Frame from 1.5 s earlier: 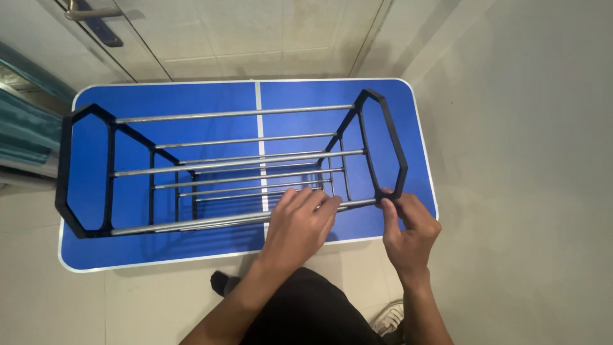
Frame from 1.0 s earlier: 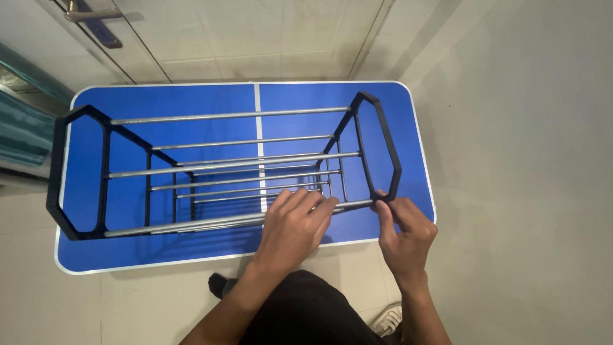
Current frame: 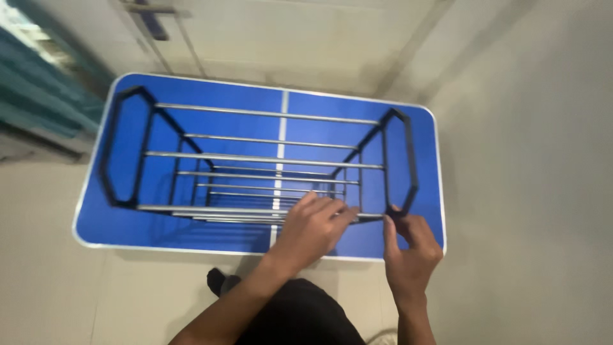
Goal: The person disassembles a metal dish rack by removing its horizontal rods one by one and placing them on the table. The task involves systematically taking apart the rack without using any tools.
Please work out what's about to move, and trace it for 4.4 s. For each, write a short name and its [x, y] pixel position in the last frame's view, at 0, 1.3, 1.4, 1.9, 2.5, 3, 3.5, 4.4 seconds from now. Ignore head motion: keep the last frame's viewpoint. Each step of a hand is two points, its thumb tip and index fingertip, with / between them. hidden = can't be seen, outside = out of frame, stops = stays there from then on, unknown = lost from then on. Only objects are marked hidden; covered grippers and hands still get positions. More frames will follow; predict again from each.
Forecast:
black-framed metal rack: [268, 172] [283, 182] [283, 181] [290, 169] [290, 169] [296, 158] [297, 154] [295, 165]
left hand: [345, 218]/[356, 209] [278, 215]/[269, 198] [277, 211]/[270, 196] [266, 212]/[261, 200] [283, 196]/[286, 161] [281, 178]/[291, 157] [291, 178]/[295, 157] [290, 161]/[288, 152]
right hand: [389, 218]/[392, 215] [304, 214]/[302, 190] [305, 210]/[302, 187] [322, 210]/[317, 196] [305, 194]/[318, 167] [305, 178]/[310, 160] [309, 167]/[310, 150] [307, 155]/[307, 143]

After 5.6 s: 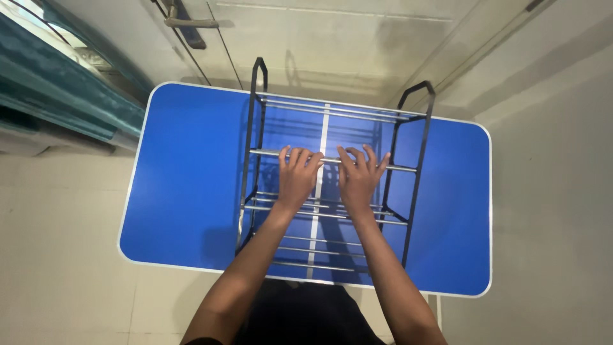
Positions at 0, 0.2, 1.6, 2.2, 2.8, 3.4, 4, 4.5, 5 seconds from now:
black-framed metal rack: [330, 180] [329, 183] [319, 187] [309, 189] [305, 189] [302, 187] [297, 189] [296, 188] [296, 183]
silver metal rod: [318, 267] [318, 267] [318, 267] [318, 267] [237, 281] [237, 281] [240, 278] [237, 278] [255, 276]
left hand: [324, 164]/[321, 156] [322, 162]/[320, 158] [305, 171]/[300, 155] [256, 219]/[254, 203] [239, 247]/[240, 241] [244, 249]/[243, 243] [244, 247]/[243, 244] [243, 248]/[245, 237] [258, 249]/[262, 238]
right hand: [338, 164]/[337, 149] [338, 164]/[335, 150] [323, 183]/[320, 163] [274, 227]/[269, 211] [242, 256]/[242, 249] [243, 255]/[242, 248] [246, 255]/[247, 249] [249, 254]/[247, 247] [275, 255]/[273, 242]

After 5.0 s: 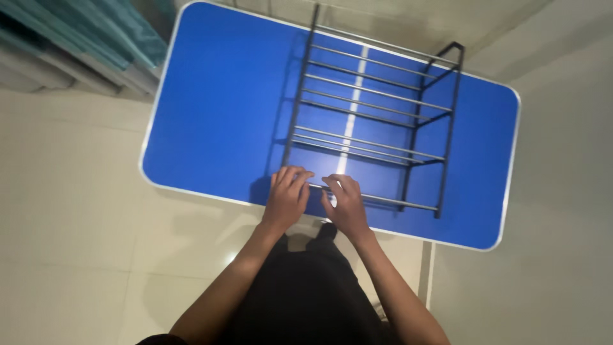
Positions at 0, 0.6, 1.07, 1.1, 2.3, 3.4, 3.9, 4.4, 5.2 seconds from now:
black-framed metal rack: [369, 125] [369, 125] [358, 102] [357, 101] [394, 132] stops
silver metal rod: [362, 196] [326, 182] [325, 182] [325, 181] [309, 172] [253, 192] [228, 180] [219, 159] [216, 147]
left hand: [306, 185]/[312, 174] [382, 197]/[388, 190] [408, 199]/[407, 193] [408, 199]/[407, 193] [383, 181]/[378, 178] [253, 199]/[247, 194] [206, 205]/[202, 199] [202, 188]/[200, 177] [203, 174]/[195, 163]
right hand: [323, 193]/[323, 180] [414, 198]/[417, 184] [416, 188]/[407, 185] [416, 188]/[406, 186] [402, 182]/[403, 176] [287, 177]/[282, 173] [229, 176]/[223, 171] [224, 169]/[218, 157] [221, 169]/[218, 156]

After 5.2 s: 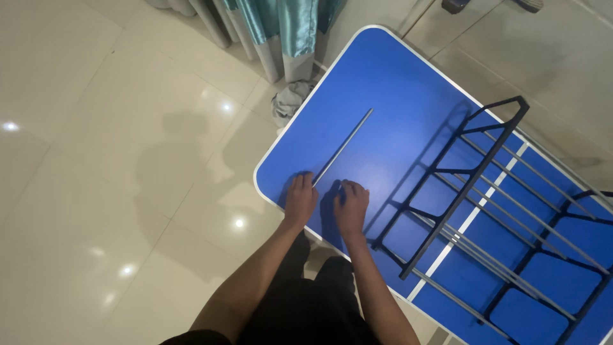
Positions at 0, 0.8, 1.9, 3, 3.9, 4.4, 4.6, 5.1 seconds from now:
black-framed metal rack: [512, 235] [512, 235] [512, 235] [515, 230] [534, 243] [539, 241] [543, 240] [554, 226]
silver metal rod: [330, 163] [336, 162] [333, 138] stops
silver metal rod: [462, 305] [462, 305] [462, 305] [443, 280] [443, 277] [445, 277] [444, 274] [438, 258]
left hand: [313, 188]/[311, 174] [320, 193]/[313, 176] [374, 232]/[381, 212] [400, 240]/[408, 230] [407, 229]/[415, 224] [405, 227]/[410, 221] [404, 225]/[410, 219] [412, 239]/[417, 232]
right hand: [338, 195]/[342, 182] [336, 198]/[341, 181] [409, 253]/[418, 238] [403, 241]/[405, 235] [408, 233]/[410, 231] [407, 236]/[411, 231] [408, 235]/[411, 231] [439, 256]/[452, 245]

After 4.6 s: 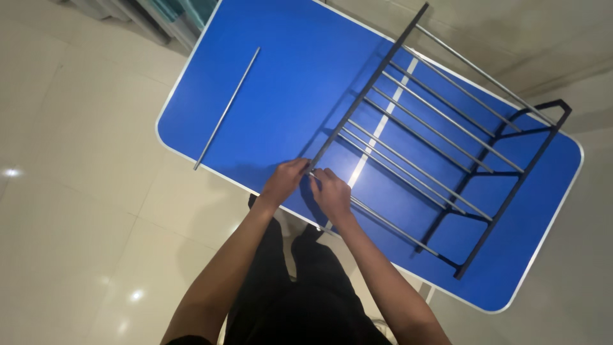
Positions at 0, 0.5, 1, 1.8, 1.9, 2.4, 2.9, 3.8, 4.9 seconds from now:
black-framed metal rack: [431, 151] [428, 131] [428, 131] [430, 129] [430, 130] [425, 119] [433, 143] stops
silver metal rod: [375, 216] [378, 200] [382, 193] [384, 197] [383, 199] [370, 198] [350, 198] [310, 198] [245, 127]
left hand: [305, 169]/[309, 161] [314, 180]/[315, 171] [395, 215]/[403, 202] [432, 235]/[435, 231] [433, 235]/[434, 231] [426, 227]/[424, 222] [398, 220]/[396, 215] [331, 199]/[327, 192] [236, 158]/[236, 149]
right hand: [312, 178]/[315, 174] [338, 189]/[346, 175] [399, 222]/[409, 214] [440, 238]/[449, 233] [442, 239]/[450, 234] [436, 236]/[440, 234] [421, 225]/[426, 220] [351, 196]/[350, 190] [252, 146]/[250, 131]

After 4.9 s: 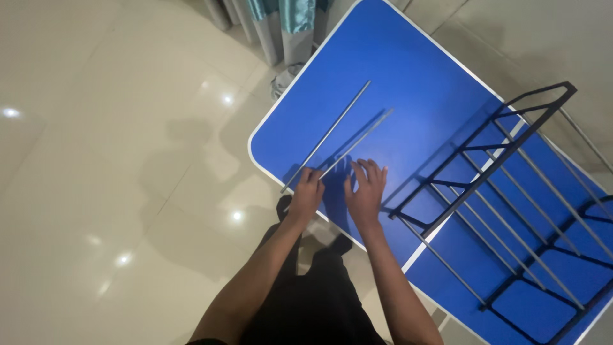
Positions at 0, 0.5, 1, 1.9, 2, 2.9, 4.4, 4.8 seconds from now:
silver metal rod: [326, 136] [326, 136] [329, 131] [332, 137] [332, 137] [334, 120] stops
silver metal rod: [343, 155] [338, 142] [338, 143] [334, 139] [335, 139] [336, 124] stops
silver metal rod: [441, 261] [441, 261] [441, 261] [441, 261] [441, 261] [441, 261] [429, 243] [431, 246]
left hand: [321, 181]/[322, 172] [314, 173]/[314, 166] [315, 175]/[316, 168] [317, 168]/[315, 160] [317, 169]/[314, 161] [353, 194]/[353, 179] [387, 201]/[391, 191] [387, 200]/[389, 190]
right hand: [348, 177]/[352, 163] [334, 177]/[338, 163] [331, 180]/[335, 165] [332, 182]/[336, 167] [331, 182]/[336, 168] [358, 211]/[364, 196] [391, 199]/[392, 198] [391, 202]/[393, 199]

